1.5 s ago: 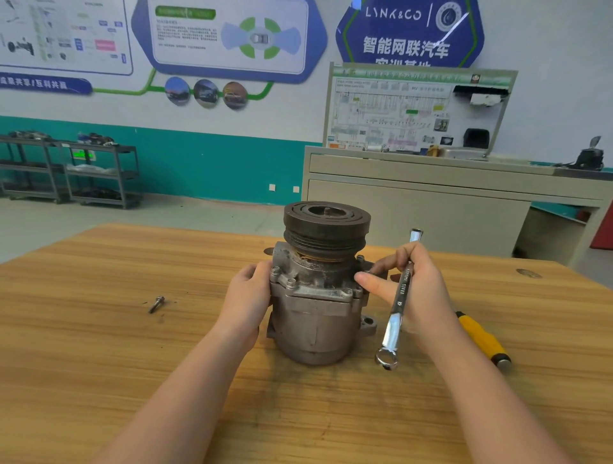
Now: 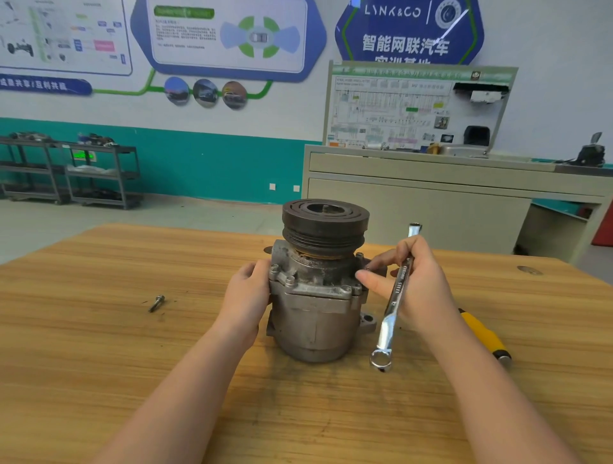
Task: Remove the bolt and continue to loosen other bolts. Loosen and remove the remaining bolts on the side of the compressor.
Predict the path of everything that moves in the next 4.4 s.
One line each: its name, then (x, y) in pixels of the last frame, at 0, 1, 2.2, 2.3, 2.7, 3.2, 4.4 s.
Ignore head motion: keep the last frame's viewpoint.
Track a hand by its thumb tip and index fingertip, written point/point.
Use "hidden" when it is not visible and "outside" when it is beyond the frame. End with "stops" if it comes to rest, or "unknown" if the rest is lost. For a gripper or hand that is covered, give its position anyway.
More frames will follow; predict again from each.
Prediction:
silver double-ended ring wrench: (398, 292) (401, 294) (401, 298) (396, 296) (394, 295) (412, 299) (468, 293)
left hand: (268, 265)/(283, 268) (268, 265)/(283, 270) (267, 264)/(284, 268) (267, 264)/(284, 267) (268, 265)/(284, 267) (310, 258)/(298, 254) (169, 293)/(142, 307)
right hand: (358, 277)/(395, 262) (358, 275)/(393, 263) (362, 273)/(392, 264) (356, 272)/(392, 261) (357, 273)/(395, 261) (366, 263)/(402, 252) (443, 234)/(400, 252)

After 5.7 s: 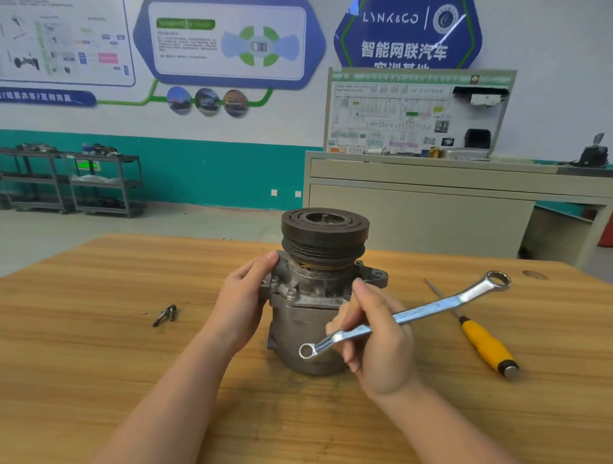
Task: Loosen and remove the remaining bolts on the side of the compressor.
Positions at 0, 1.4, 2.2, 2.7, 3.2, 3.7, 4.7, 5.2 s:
silver double-ended ring wrench: (410, 315) (461, 305) (424, 318) (427, 339) (468, 310) (419, 277) (435, 309) (425, 315)
left hand: (278, 255)/(292, 259) (269, 262)/(257, 247) (279, 267)/(281, 250) (277, 272)/(287, 254) (280, 275)/(295, 259) (281, 271)/(292, 255) (275, 265)/(283, 246) (276, 266)/(285, 250)
right hand: (352, 286)/(346, 333) (394, 260)/(410, 294) (372, 251)/(393, 291) (409, 268)/(379, 298) (429, 275)/(422, 254) (398, 242)/(386, 258) (391, 258)/(398, 265) (387, 250)/(383, 294)

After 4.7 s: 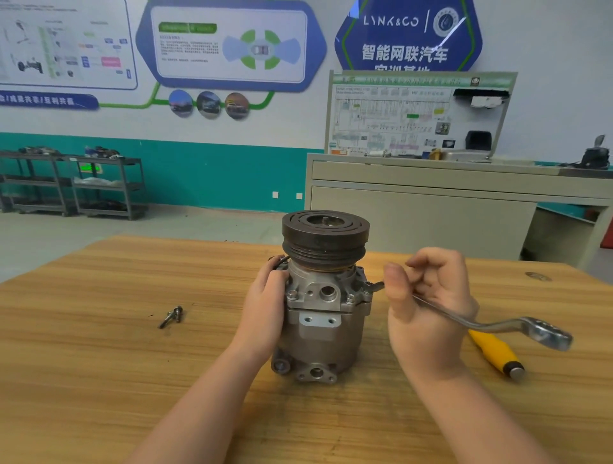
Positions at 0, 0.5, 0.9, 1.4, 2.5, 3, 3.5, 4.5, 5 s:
silver double-ended ring wrench: (443, 310) (433, 316) (409, 320) (447, 272) (465, 291) (450, 248) (453, 263) (444, 255) (456, 262)
left hand: (280, 267)/(288, 249) (282, 268)/(290, 252) (282, 270)/(292, 252) (282, 268)/(291, 250) (283, 267)/(289, 249) (283, 268)/(291, 250) (282, 267)/(292, 250) (277, 262)/(287, 248) (280, 267)/(298, 258)
right hand: (399, 260)/(405, 266) (395, 252)/(390, 296) (366, 265)/(372, 307) (426, 234)/(413, 255) (430, 264)/(392, 277) (437, 241)/(422, 246) (413, 254)/(389, 263) (438, 249)/(424, 246) (414, 254)/(395, 259)

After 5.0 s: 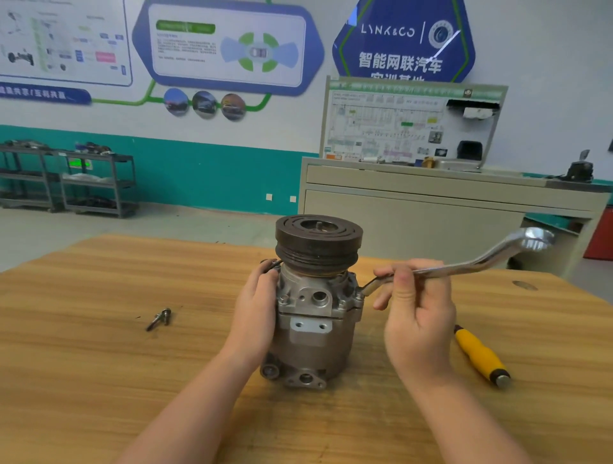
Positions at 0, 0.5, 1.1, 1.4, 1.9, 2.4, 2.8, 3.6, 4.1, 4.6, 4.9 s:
silver double-ended ring wrench: (446, 271) (400, 308) (446, 258) (451, 259) (398, 322) (444, 268) (439, 283) (461, 292) (410, 281) (449, 252) (366, 295)
right hand: (406, 262)/(387, 267) (373, 288)/(356, 286) (433, 248)/(418, 253) (421, 251)/(406, 258) (367, 285)/(354, 294) (433, 255)/(420, 255) (397, 265)/(373, 273) (433, 270)/(420, 274) (401, 269)/(393, 270) (415, 246)/(409, 251) (353, 281)/(350, 278)

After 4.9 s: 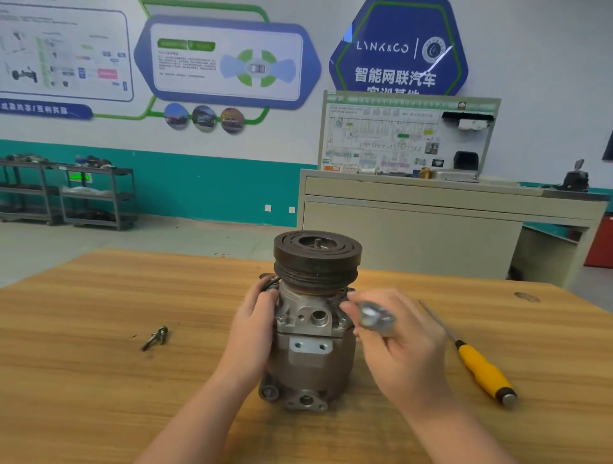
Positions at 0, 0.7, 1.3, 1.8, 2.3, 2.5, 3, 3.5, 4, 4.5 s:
silver double-ended ring wrench: (366, 314) (458, 323) (445, 277) (322, 355) (421, 294) (451, 280) (351, 349) (431, 287) (460, 300) (465, 316)
right hand: (353, 299)/(350, 297) (420, 290)/(397, 297) (433, 268)/(421, 270) (333, 323)/(335, 314) (413, 281)/(405, 278) (439, 268)/(427, 269) (340, 318)/(346, 313) (424, 275)/(416, 273) (410, 287)/(408, 286) (426, 285)/(416, 293)

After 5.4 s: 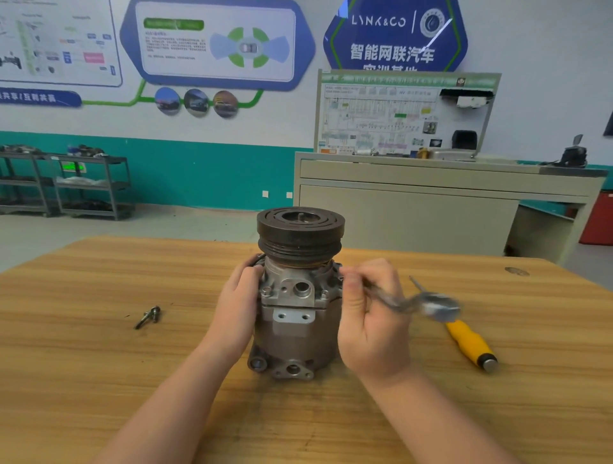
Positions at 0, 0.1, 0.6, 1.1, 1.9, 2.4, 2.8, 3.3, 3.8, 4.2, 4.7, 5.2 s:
silver double-ended ring wrench: (388, 300) (438, 290) (430, 248) (406, 276) (399, 244) (411, 271) (428, 309) (411, 244) (312, 346) (406, 265) (429, 233) (411, 338)
right hand: (356, 270)/(345, 274) (396, 260)/(385, 268) (412, 237)/(400, 243) (364, 259)/(356, 263) (383, 234)/(381, 238) (352, 259)/(349, 266) (376, 274)/(385, 270) (396, 237)/(391, 239) (312, 307)/(314, 300) (388, 262)/(390, 254) (389, 232)/(378, 237) (365, 294)/(365, 282)

